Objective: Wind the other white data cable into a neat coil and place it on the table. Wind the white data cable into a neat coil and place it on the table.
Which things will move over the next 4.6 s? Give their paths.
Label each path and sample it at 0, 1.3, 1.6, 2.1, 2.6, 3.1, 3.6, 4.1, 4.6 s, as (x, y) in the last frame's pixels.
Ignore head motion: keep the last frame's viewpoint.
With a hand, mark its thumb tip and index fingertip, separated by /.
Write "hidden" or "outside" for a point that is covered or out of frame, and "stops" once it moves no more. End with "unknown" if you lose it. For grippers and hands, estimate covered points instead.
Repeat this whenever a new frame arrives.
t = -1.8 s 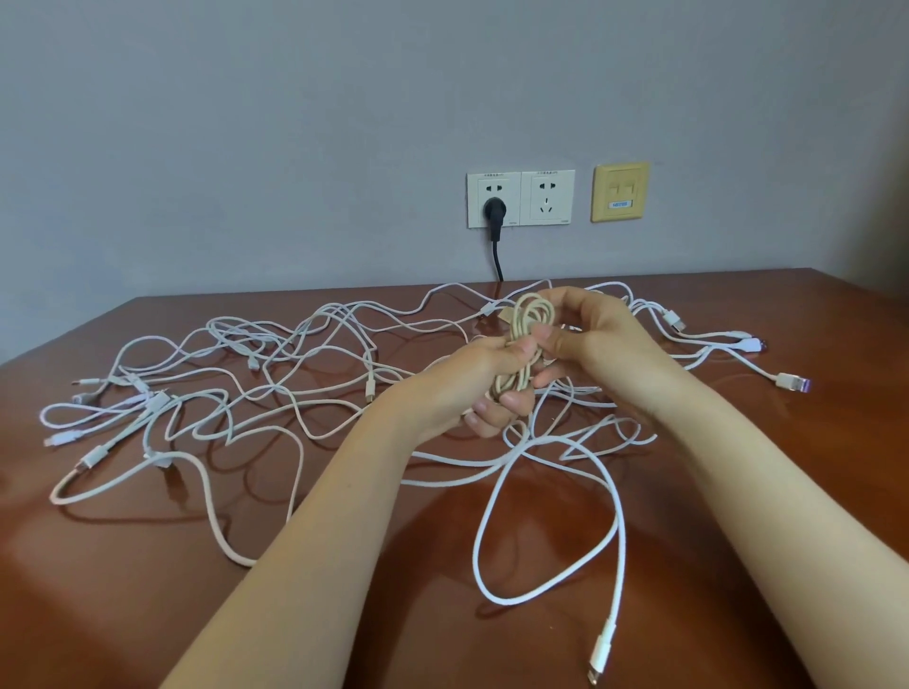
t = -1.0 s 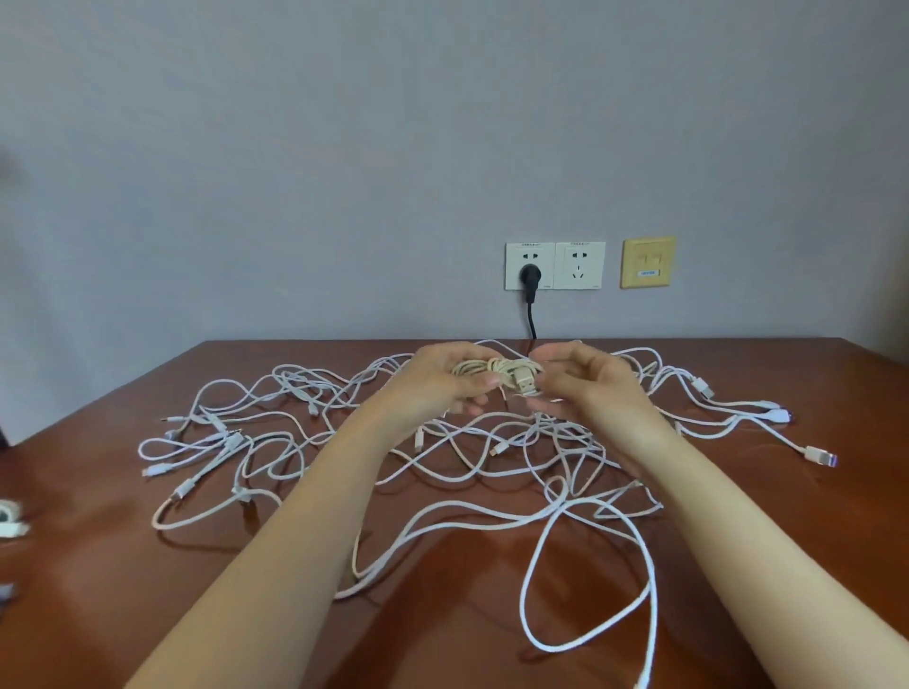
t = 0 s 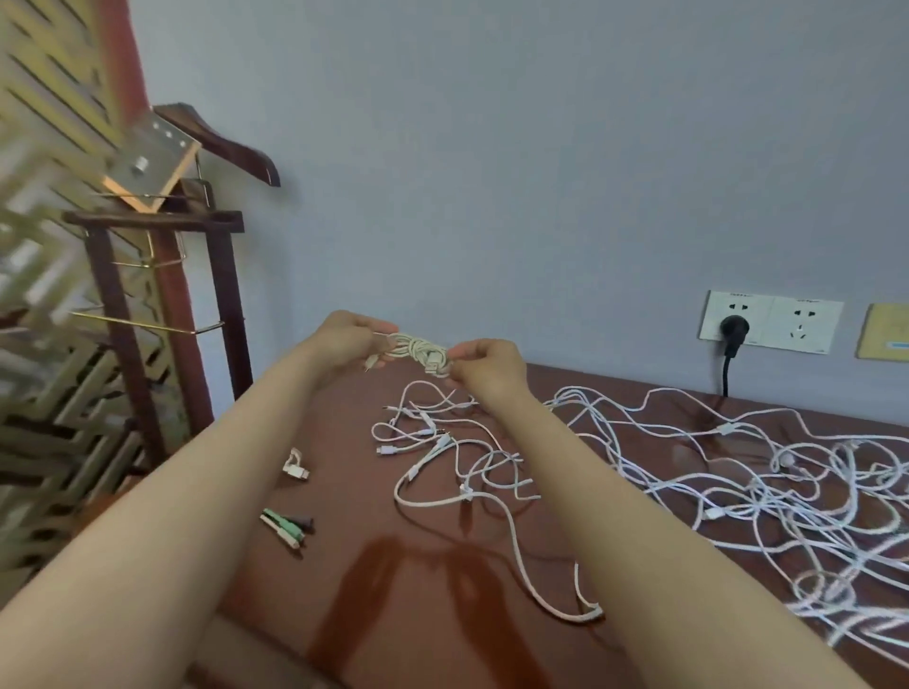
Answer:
beige data cable: (419, 352) (305, 436) stops
white data cable: (500, 509) (500, 509) (500, 509) (508, 457) (613, 332) (733, 404) (770, 420) (760, 487) (731, 487)
left hand: (392, 346)/(397, 335) (326, 395)/(363, 395) (374, 461)/(406, 463) (455, 429)/(442, 442) (573, 305)/(595, 332) (720, 325)/(751, 340) (729, 368)/(750, 381) (768, 412)/(802, 488) (773, 463)/(790, 492)
right hand: (452, 368)/(444, 361) (416, 426)/(390, 427) (434, 480)/(420, 484) (461, 427)/(468, 438) (605, 328)/(612, 350) (683, 448)/(692, 465) (858, 434)/(827, 456) (760, 450)/(802, 454) (765, 458)/(774, 470)

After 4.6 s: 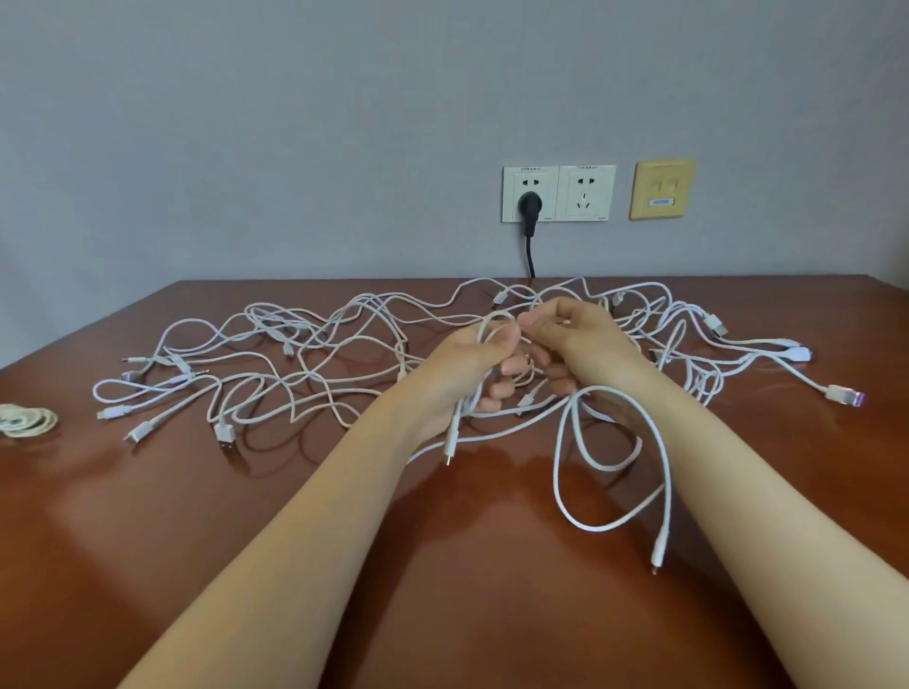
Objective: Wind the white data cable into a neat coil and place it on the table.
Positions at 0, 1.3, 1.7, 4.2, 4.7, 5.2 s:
white data cable: (490, 355) (484, 330) (491, 323) (509, 353) (511, 369) (488, 334)
left hand: (522, 321)/(532, 346) (493, 295)/(526, 311) (501, 306)/(511, 341) unknown

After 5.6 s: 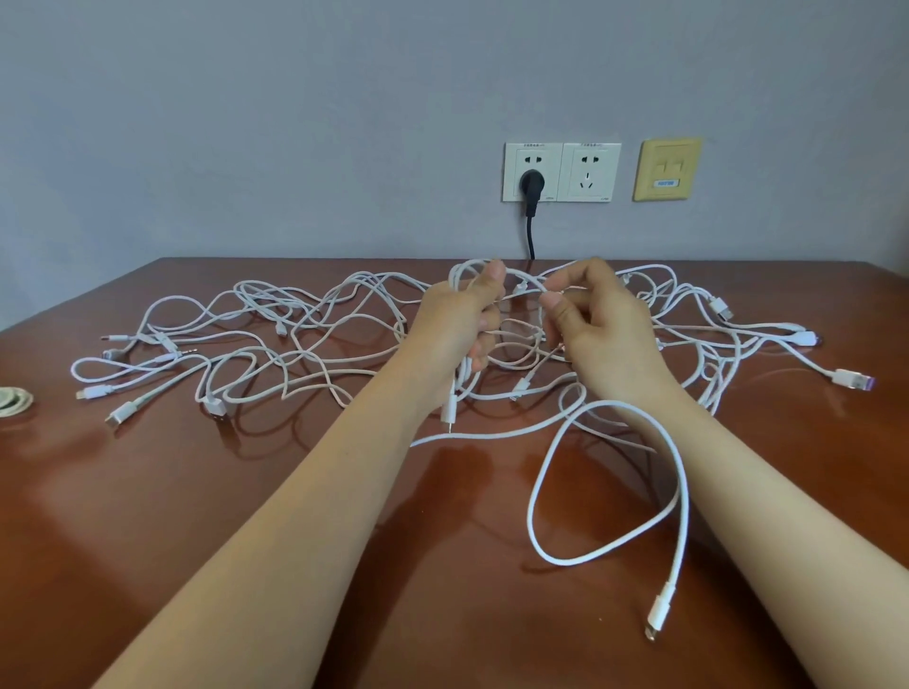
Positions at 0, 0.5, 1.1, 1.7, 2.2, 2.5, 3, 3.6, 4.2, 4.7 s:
white data cable: (479, 310) (481, 296) (465, 321) (432, 325) (438, 330) (453, 337) (507, 331) (499, 315) (506, 325) (496, 316)
left hand: (502, 259)/(507, 297) (502, 272)/(513, 300) (473, 261)/(490, 284) (424, 246)/(441, 262) (446, 257)/(464, 280) (479, 238)/(491, 299) (518, 297)/(504, 351) (506, 291)/(490, 322) (564, 322)/(490, 364) (533, 328)/(493, 337)
right hand: (545, 290)/(547, 291) (513, 328)/(501, 314) (500, 332)/(506, 323) (487, 348)/(499, 366) (487, 366)/(489, 373) (474, 354)/(472, 358) (508, 369)/(526, 326) (515, 346)/(522, 314) (549, 338)/(537, 301) (537, 303)/(546, 304)

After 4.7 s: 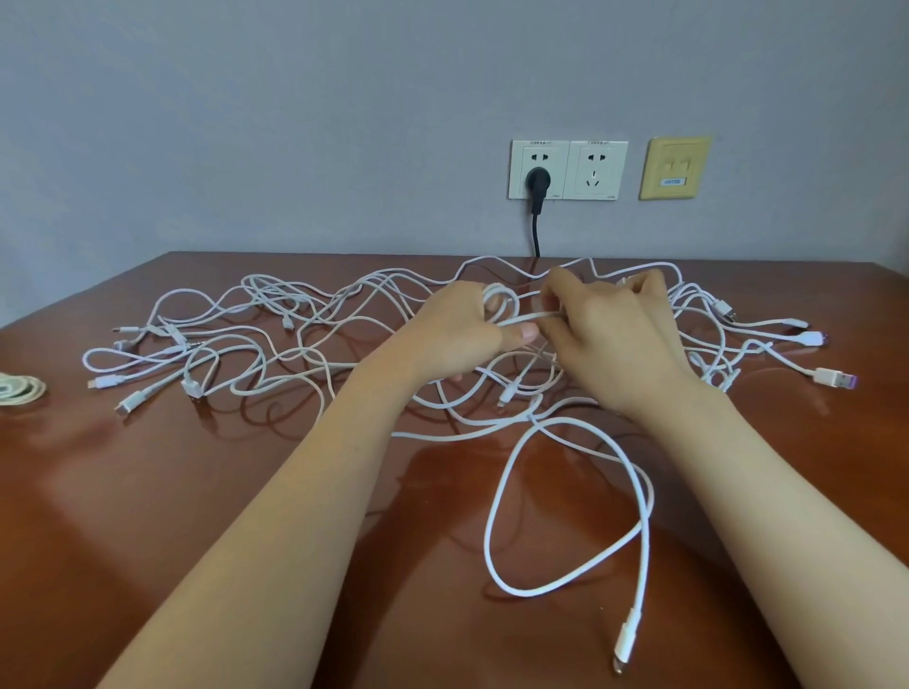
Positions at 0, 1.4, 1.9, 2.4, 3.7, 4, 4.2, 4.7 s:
white data cable: (501, 311) (472, 285) (415, 286) (414, 309) (542, 341) (543, 341) (549, 351) (568, 355)
left hand: (538, 323)/(499, 332) (489, 241)/(493, 287) (400, 236)/(427, 265) (376, 233)/(408, 262) unknown
right hand: (543, 298)/(551, 300) (500, 311)/(536, 368) (495, 323)/(522, 359) (495, 313)/(544, 351) (558, 265)/(561, 310) (548, 265)/(576, 321) (527, 269)/(585, 340) (582, 256)/(606, 331)

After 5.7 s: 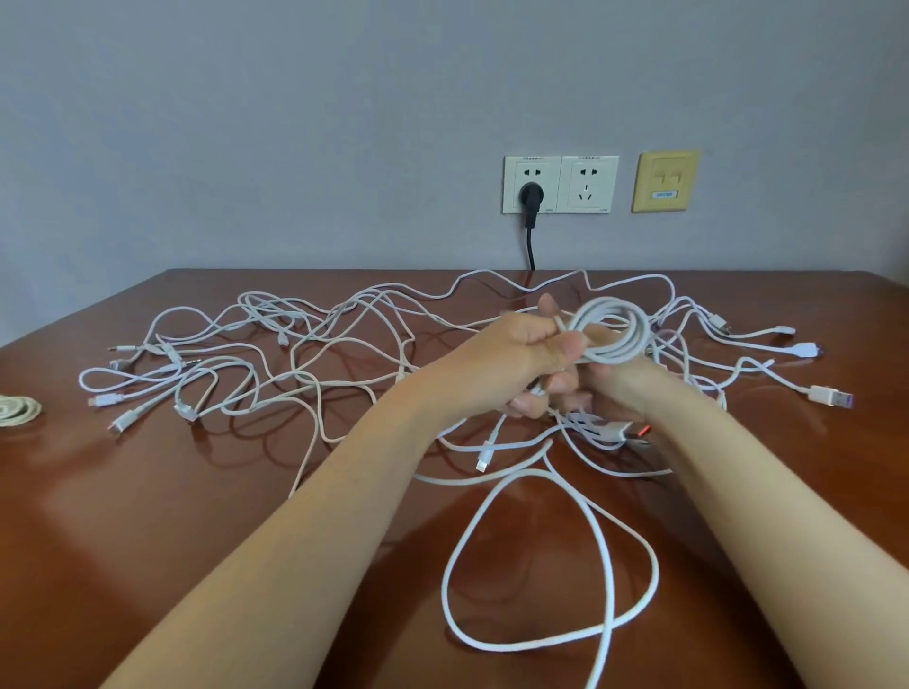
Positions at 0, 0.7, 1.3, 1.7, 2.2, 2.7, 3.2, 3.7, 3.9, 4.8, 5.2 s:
white data cable: (596, 337) (516, 307) (519, 372) (529, 361) (548, 357) (587, 349) (516, 284) (509, 289) (522, 297) (540, 307) (549, 299)
left hand: (577, 337)/(596, 364) (515, 302)/(509, 307) (507, 368)/(524, 348) (518, 348)/(518, 352) (532, 345)/(534, 362) (565, 343)/(567, 355) (504, 274)/(531, 282) (505, 278)/(518, 288) (518, 294)/(530, 292) (554, 300)/(559, 281) (554, 297)/(567, 273)
right hand: (523, 308)/(543, 342) (504, 378)/(492, 364) (513, 336)/(513, 361) (525, 308)/(528, 339) (538, 298)/(539, 314) (567, 329)/(559, 324) (523, 310)/(529, 308) (515, 303)/(509, 314) (527, 293)/(520, 320) (538, 289)/(522, 314) (544, 282)/(534, 306)

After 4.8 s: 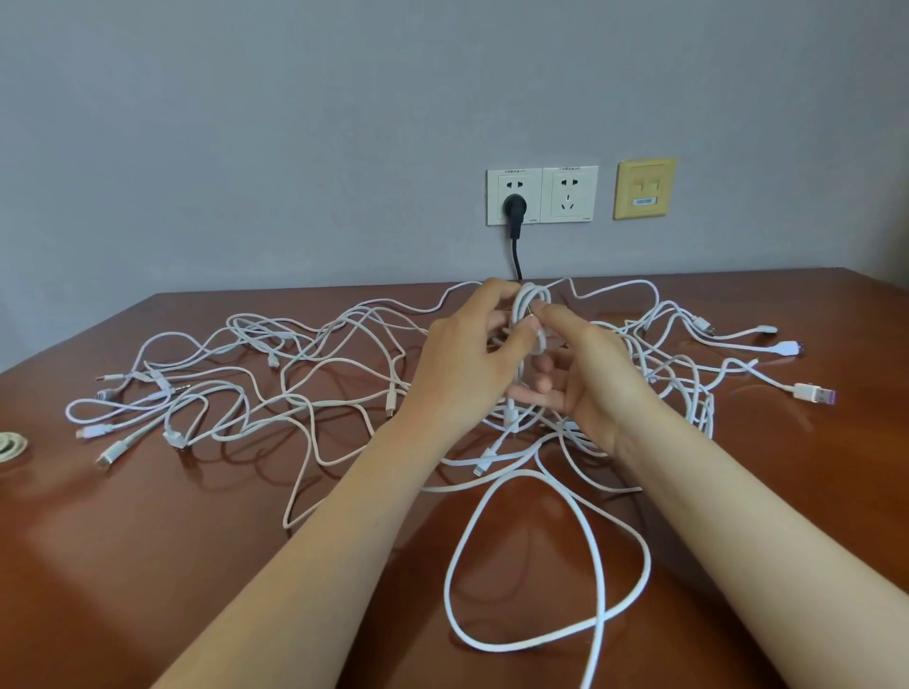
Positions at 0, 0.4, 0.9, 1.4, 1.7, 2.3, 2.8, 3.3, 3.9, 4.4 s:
white data cable: (525, 320) (533, 312) (528, 323) (546, 322) (501, 302) (368, 236) (133, 240) (18, 353) (21, 411) outside
left hand: (539, 313)/(542, 294) (538, 309)/(550, 286) (521, 307)/(537, 280) (546, 309)/(551, 270) (487, 284)/(495, 255) (354, 246)/(356, 180) (161, 264)/(172, 225) outside/(28, 329) outside/(36, 366) (152, 415)/(170, 397)
right hand: (522, 302)/(508, 328) (528, 295)/(519, 319) (519, 313)/(498, 320) (544, 289)/(556, 319) (517, 286)/(517, 281) (390, 266)/(398, 243) (179, 249)/(174, 236) (69, 371)/(55, 346) (153, 406)/(140, 409) (215, 389)/(217, 372)

